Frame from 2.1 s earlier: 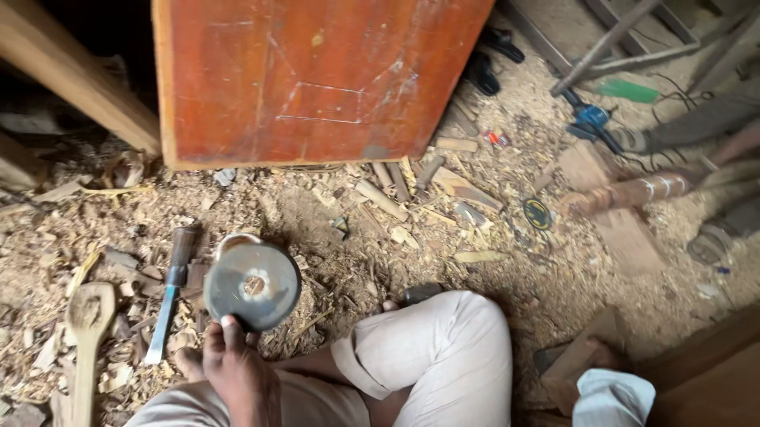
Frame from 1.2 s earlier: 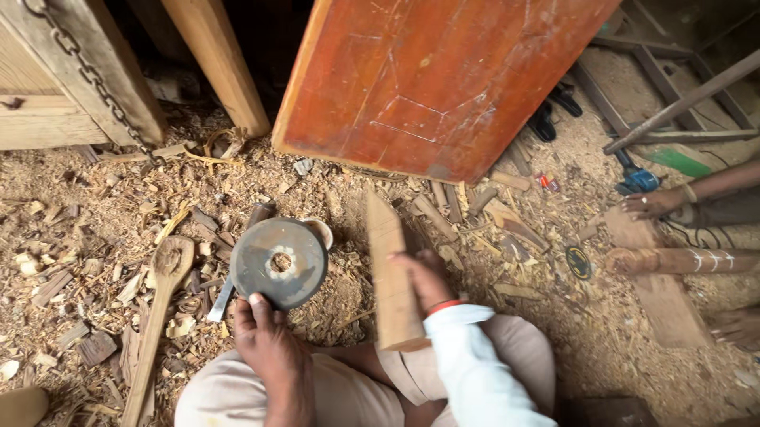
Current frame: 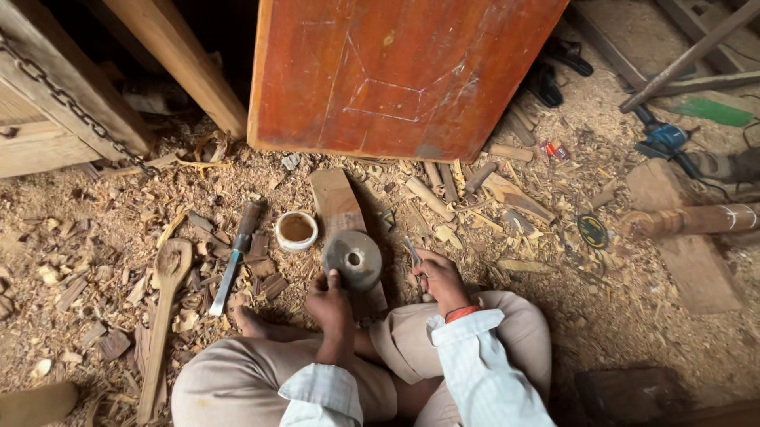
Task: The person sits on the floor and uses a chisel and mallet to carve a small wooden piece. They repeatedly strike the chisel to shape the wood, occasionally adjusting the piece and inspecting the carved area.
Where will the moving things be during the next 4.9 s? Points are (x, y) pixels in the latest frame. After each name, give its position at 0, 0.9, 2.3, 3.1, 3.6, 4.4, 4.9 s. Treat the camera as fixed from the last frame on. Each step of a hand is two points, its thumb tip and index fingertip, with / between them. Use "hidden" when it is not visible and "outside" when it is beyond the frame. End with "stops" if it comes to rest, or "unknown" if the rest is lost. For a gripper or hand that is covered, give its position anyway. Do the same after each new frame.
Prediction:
small white cup: (296, 230) (326, 213) (310, 226) stops
thin handleless steel chisel: (414, 255) (392, 240) (373, 275) (420, 239) (399, 249) (368, 264) (365, 259)
left hand: (335, 272)/(335, 270) (334, 231)/(306, 199) (301, 237)/(266, 219) (379, 333)/(370, 331) (376, 329)/(362, 328) (372, 332)/(357, 314) (377, 327)/(362, 320)
right hand: (421, 264)/(416, 252) (414, 252)/(411, 243) (386, 284)/(378, 275) (420, 255)/(417, 252) (399, 230)/(393, 224) (373, 272)/(363, 265) (369, 266)/(367, 262)

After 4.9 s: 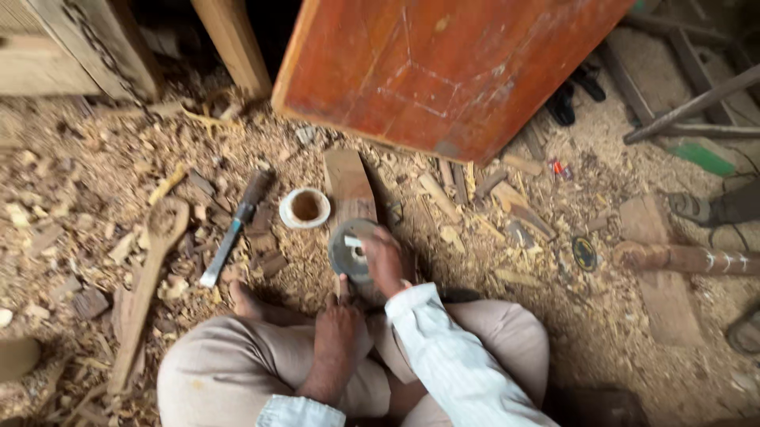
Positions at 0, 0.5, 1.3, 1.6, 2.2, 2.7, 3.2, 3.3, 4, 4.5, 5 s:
thin handleless steel chisel: (363, 246) (366, 274) (360, 254) (358, 247) (384, 251) (358, 279) (351, 278) (354, 298) (314, 339) (302, 325) (309, 337)
small gray and yellow abrasive fragment: (393, 211) (393, 211) (393, 211) (393, 211) (393, 211) (393, 211) (393, 211) (393, 211) (399, 218) (403, 221) (330, 342)
left hand: (372, 317)/(355, 308) (374, 315)/(352, 308) (376, 317)/(359, 317) (372, 317)/(363, 313) (366, 277)/(360, 264) (366, 277)/(364, 272) (321, 261)/(343, 265) (336, 266)/(364, 283) (268, 263)/(290, 285) (243, 253)/(272, 278) (247, 257)/(274, 286)
right hand: (366, 253)/(365, 249) (369, 262)/(358, 257) (368, 264)/(358, 256) (368, 253)/(357, 244) (388, 252)/(380, 252) (379, 288)/(370, 293) (379, 296)/(373, 295) (371, 312)/(368, 311) (400, 214)/(405, 215) (405, 228)/(410, 219) (340, 354)/(340, 336)

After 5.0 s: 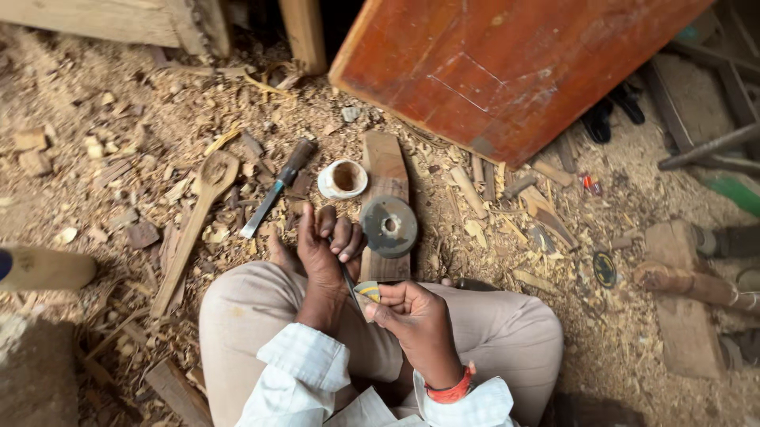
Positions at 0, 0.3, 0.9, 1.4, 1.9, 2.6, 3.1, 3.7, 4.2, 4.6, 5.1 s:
small gray and yellow abrasive fragment: (368, 293) (365, 281) (363, 269) (370, 303) (357, 263) (388, 303) (360, 303) (354, 289) (370, 304) (424, 279) (464, 209)
left hand: (304, 202)/(325, 232) (313, 204)/(327, 231) (324, 204)/(334, 232) (319, 201)/(330, 228) (320, 203)/(329, 230) (314, 201)/(323, 231) (318, 205)/(328, 236) (317, 213)/(327, 242) (329, 215)/(338, 244) (326, 214)/(335, 243) (320, 208)/(324, 240)
right hand: (376, 306)/(375, 291) (370, 299)/(371, 290) (366, 294)/(371, 288) (368, 294)/(371, 288) (364, 287)/(367, 280) (396, 317)/(399, 311) (360, 299)/(368, 296) (363, 302)/(369, 298) (369, 301)/(376, 297) (436, 302)/(436, 293) (463, 216)/(486, 205)

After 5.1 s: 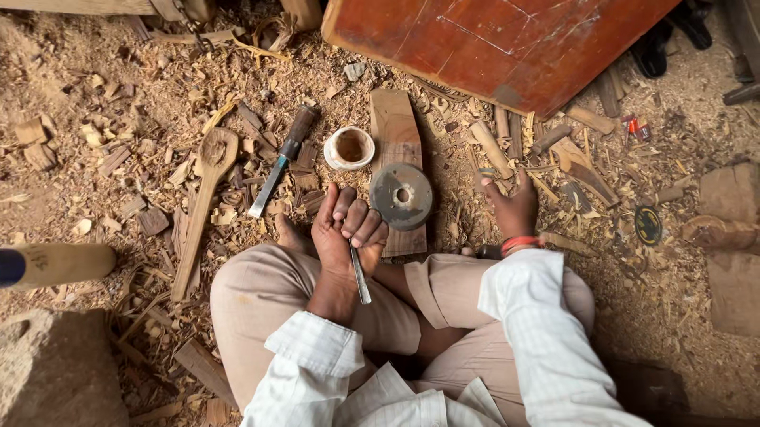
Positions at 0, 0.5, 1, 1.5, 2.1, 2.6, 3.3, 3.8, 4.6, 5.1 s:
small white cup: (348, 148) (348, 148) (367, 136) (389, 134) (355, 143) (356, 150) stops
thin handleless steel chisel: (357, 270) (398, 218) (426, 182) (418, 157) (424, 203) (428, 196) (400, 201) (405, 197) (404, 203) (403, 185)
small gray and yellow abrasive fragment: (487, 176) (469, 181) stops
left hand: (330, 185)/(335, 219) (349, 198)/(366, 210) (370, 166)/(344, 116) (390, 160)/(390, 113) (368, 164)/(330, 125) (394, 233)/(390, 227) (406, 267)/(393, 239) (412, 261)/(397, 260) (417, 259)/(399, 266) (413, 259)/(399, 260)
right hand: (485, 184)/(511, 171) (399, 234)/(386, 230) (446, 195)/(441, 187) (424, 163)/(425, 158) (443, 215)/(432, 205) (439, 209)/(434, 198) (406, 213)/(405, 208) (405, 203)/(401, 198) (404, 198)/(403, 197) (404, 183)/(403, 181)

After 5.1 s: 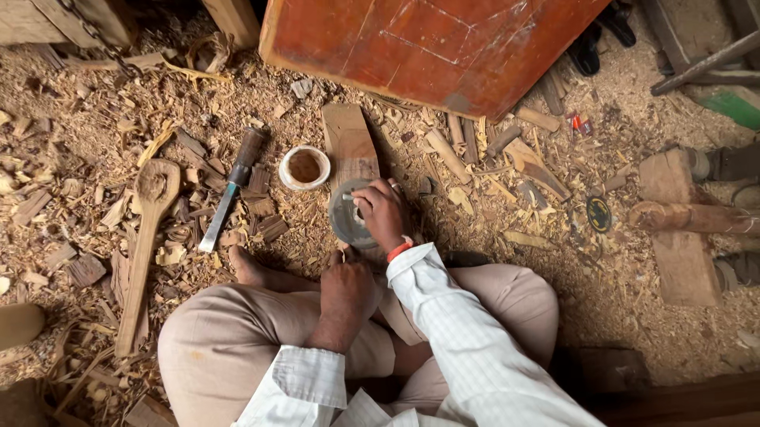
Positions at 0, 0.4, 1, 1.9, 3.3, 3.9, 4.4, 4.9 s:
thin handleless steel chisel: (357, 199) (365, 232) (357, 194) (360, 196) (359, 217) (369, 191) (369, 208) (372, 209)
left hand: (376, 276)/(362, 278) (374, 272)/(361, 278) (387, 277)/(364, 279) (381, 272)/(366, 281) (377, 272)/(365, 280) (368, 270)/(360, 233) stops
right hand: (358, 198)/(357, 195) (369, 236)/(367, 232) (356, 197)/(355, 194) (360, 199)/(357, 195) (361, 218)/(360, 212) (369, 196)/(368, 192) (372, 207)/(370, 205) (374, 212)/(371, 209)

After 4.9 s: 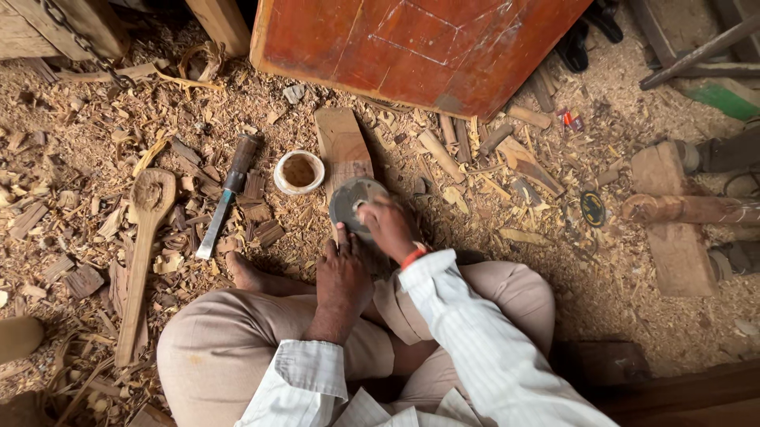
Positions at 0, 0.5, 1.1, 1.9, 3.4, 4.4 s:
small white cup: (298, 172) (298, 172) (298, 172) (298, 172) (320, 162) (294, 176)
thin handleless steel chisel: (362, 211) (356, 187) (371, 222) (370, 222) (382, 189) (367, 212)
left hand: (363, 273)/(350, 234) (362, 269)/(350, 234) (374, 232)/(369, 219) (348, 222)/(323, 190) (338, 184)/(300, 146) (323, 241)/(302, 230)
right hand: (364, 214)/(362, 211) (358, 187)/(355, 184) (382, 228)/(375, 228) (396, 226)/(386, 219) (404, 206)/(400, 201) (373, 217)/(371, 212)

